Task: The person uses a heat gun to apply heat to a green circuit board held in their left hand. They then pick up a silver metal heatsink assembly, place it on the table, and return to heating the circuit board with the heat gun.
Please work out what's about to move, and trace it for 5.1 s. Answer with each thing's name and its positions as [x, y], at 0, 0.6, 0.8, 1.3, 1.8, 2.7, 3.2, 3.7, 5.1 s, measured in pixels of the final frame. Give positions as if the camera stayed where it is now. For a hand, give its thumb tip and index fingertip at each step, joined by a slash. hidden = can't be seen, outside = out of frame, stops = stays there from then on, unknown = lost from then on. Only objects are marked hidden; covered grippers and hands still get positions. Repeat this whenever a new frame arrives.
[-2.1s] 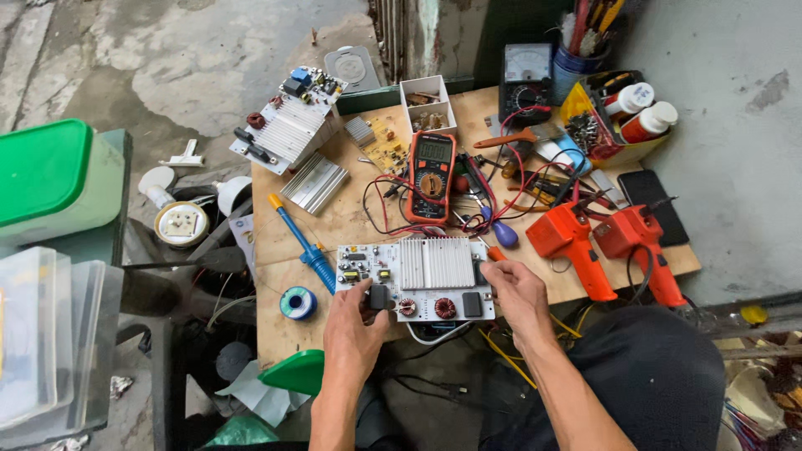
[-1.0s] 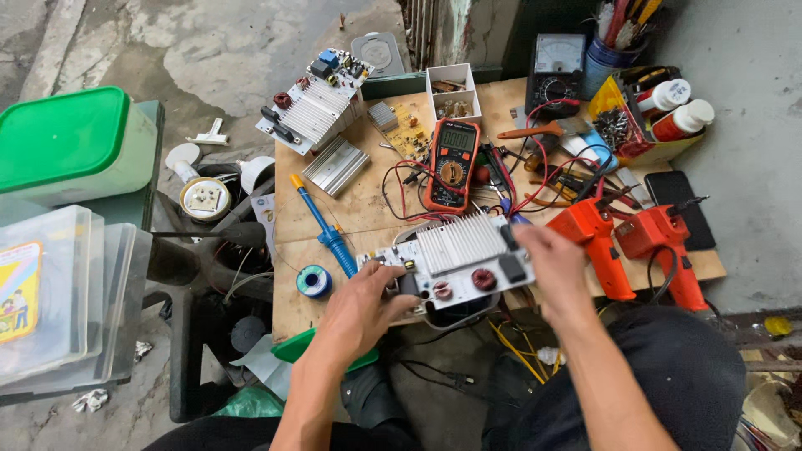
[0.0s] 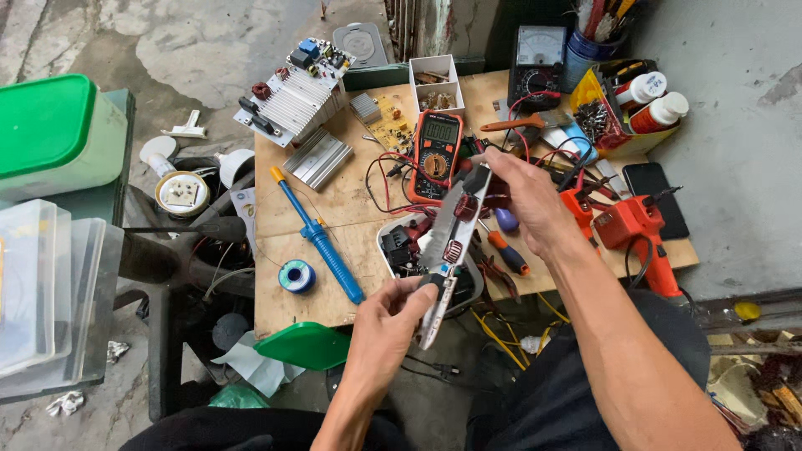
green and white circuit board: [454, 246] [426, 261] [417, 264] [412, 270] [416, 271] [422, 273] [425, 275] [427, 273] [414, 272]
left hand: [429, 290]/[434, 290] [386, 295]/[404, 293] [377, 298]/[396, 298] [375, 303]/[388, 298] [383, 308]/[403, 302] [401, 322]/[410, 312] [407, 320]/[417, 310] [402, 317]/[419, 304] [367, 319]/[384, 302]
right hand: [488, 151]/[470, 164] [391, 187]/[409, 170] [378, 195]/[397, 180] [364, 206]/[384, 188] [358, 218]/[375, 198] [436, 305]/[450, 263] [437, 302]/[448, 283] [432, 305]/[444, 294] [432, 304]/[433, 290]

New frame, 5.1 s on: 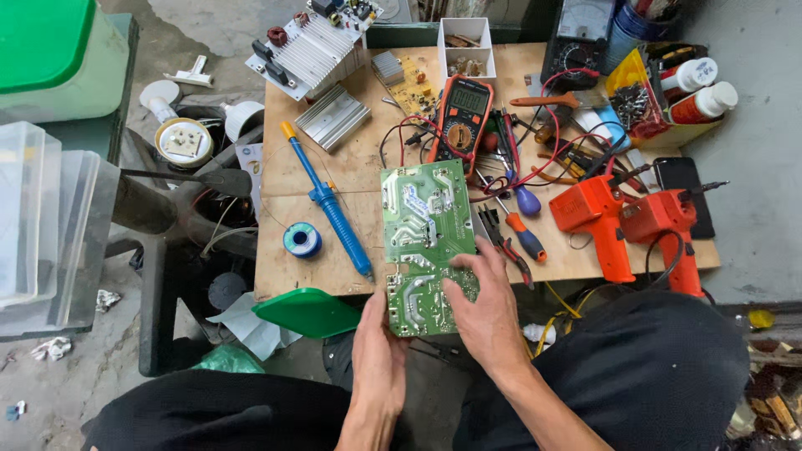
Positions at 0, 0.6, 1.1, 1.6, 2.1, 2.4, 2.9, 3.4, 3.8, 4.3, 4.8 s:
green and white circuit board: [431, 247] [432, 247] [434, 236] [438, 231] [443, 230] [439, 231] [439, 231] [447, 231] stops
orange soldering heat gun: [591, 213] [591, 213] [591, 213] [594, 215] [603, 209] outside [759, 186] [542, 296] [524, 308] [519, 312] [518, 313]
left hand: [377, 291]/[395, 275] [400, 289]/[402, 293] [403, 268]/[403, 277] [402, 266]/[392, 263] [409, 269]/[402, 259] [408, 269]/[402, 261] [407, 271]/[405, 266] [424, 282]/[421, 274] [413, 281]/[412, 276] [420, 288]/[415, 279] [421, 288]/[415, 280]
right hand: [447, 282]/[449, 267] [449, 284]/[452, 265] [454, 269]/[456, 255] [606, 237]/[643, 227] [590, 230]/[596, 240] outside/[773, 158] [674, 224]/[665, 202] [495, 313]/[498, 325] [480, 328]/[482, 343] stops

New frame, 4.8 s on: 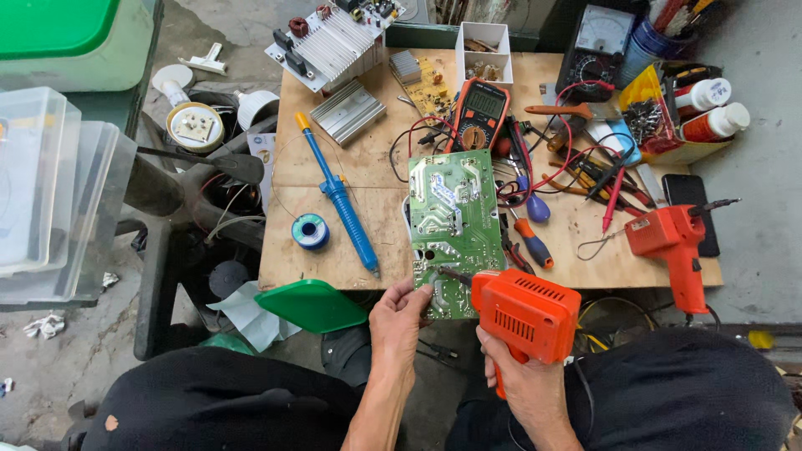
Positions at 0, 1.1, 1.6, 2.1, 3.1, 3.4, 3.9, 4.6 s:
orange soldering heat gun: [526, 318] [522, 320] [516, 322] [501, 341] [500, 347] [499, 349] [509, 337] [517, 326]
right hand: [481, 331]/[485, 348] [480, 334]/[487, 347] [474, 334]/[488, 312] [469, 348]/[477, 317] [472, 357]/[482, 327] [480, 366]/[483, 352] [467, 347]/[481, 309] [475, 339]/[487, 359]

